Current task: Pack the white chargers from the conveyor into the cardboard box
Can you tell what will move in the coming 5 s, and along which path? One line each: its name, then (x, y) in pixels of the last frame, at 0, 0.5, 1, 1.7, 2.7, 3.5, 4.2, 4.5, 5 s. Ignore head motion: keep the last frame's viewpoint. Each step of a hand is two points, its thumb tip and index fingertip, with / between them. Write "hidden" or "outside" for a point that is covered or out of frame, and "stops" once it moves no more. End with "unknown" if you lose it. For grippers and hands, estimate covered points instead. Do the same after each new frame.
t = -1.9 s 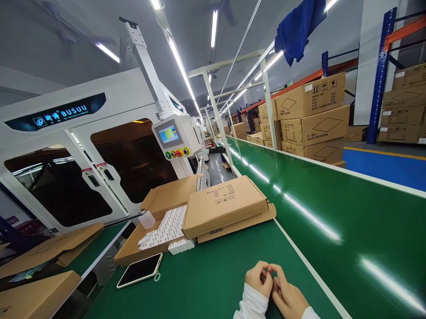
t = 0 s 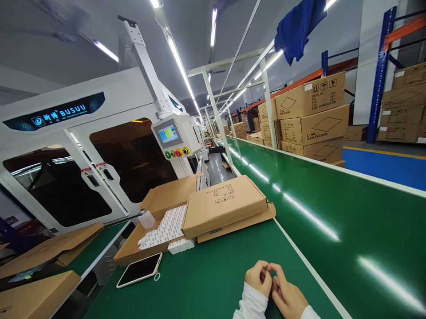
left hand: (265, 274)/(270, 272) (265, 272)/(270, 271) (263, 269)/(270, 270) (262, 263)/(267, 266) (266, 268)/(271, 268) (263, 269)/(268, 269) (261, 297)/(268, 295) (262, 297)/(269, 295) (264, 293)/(267, 290)
right hand: (274, 287)/(267, 267) (274, 286)/(268, 264) (274, 286)/(267, 265) (279, 301)/(265, 282) outside outside outside outside unknown

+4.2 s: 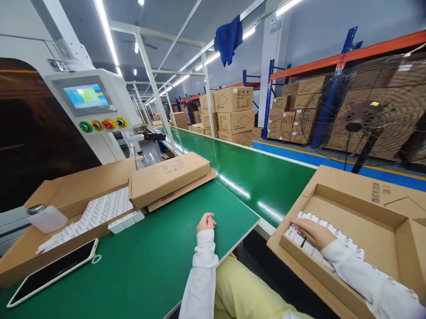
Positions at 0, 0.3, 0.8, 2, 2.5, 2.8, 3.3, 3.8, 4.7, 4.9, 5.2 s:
batch of white chargers: (326, 244) (326, 243) (345, 268) hidden (337, 257) (329, 256) (325, 243) (314, 235) (307, 220) stops
left hand: (210, 217)/(214, 216) (210, 217)/(214, 216) (211, 214)/(213, 214) (204, 240)/(203, 238) (202, 241)/(202, 238) (215, 233)/(216, 230) (273, 217)/(277, 214) (228, 197)/(231, 200) (228, 200)/(232, 201) stops
right hand: (299, 227)/(289, 222) (301, 227)/(290, 222) (339, 203)/(323, 205) unknown

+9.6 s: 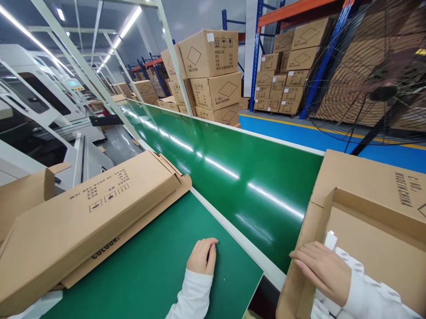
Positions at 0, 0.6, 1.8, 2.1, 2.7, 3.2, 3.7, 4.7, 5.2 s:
batch of white chargers: (339, 288) (339, 288) (339, 288) (339, 288) (365, 311) (367, 316) outside outside outside
right hand: (300, 261)/(290, 260) (301, 260)/(294, 265) (301, 269)/(287, 263) (337, 246)/(323, 235) (326, 239)/(330, 237) (345, 231)/(330, 237) (339, 248)/(337, 251) (341, 244)/(330, 247) outside

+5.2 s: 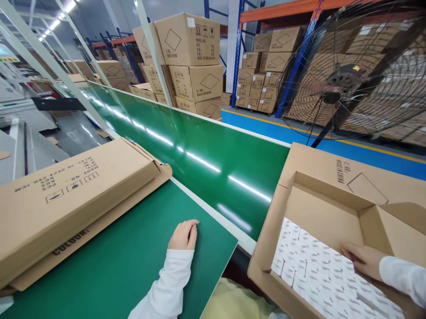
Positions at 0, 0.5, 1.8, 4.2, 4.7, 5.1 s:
right hand: (351, 265)/(351, 262) (359, 276)/(360, 285) (291, 198)/(286, 196) unknown

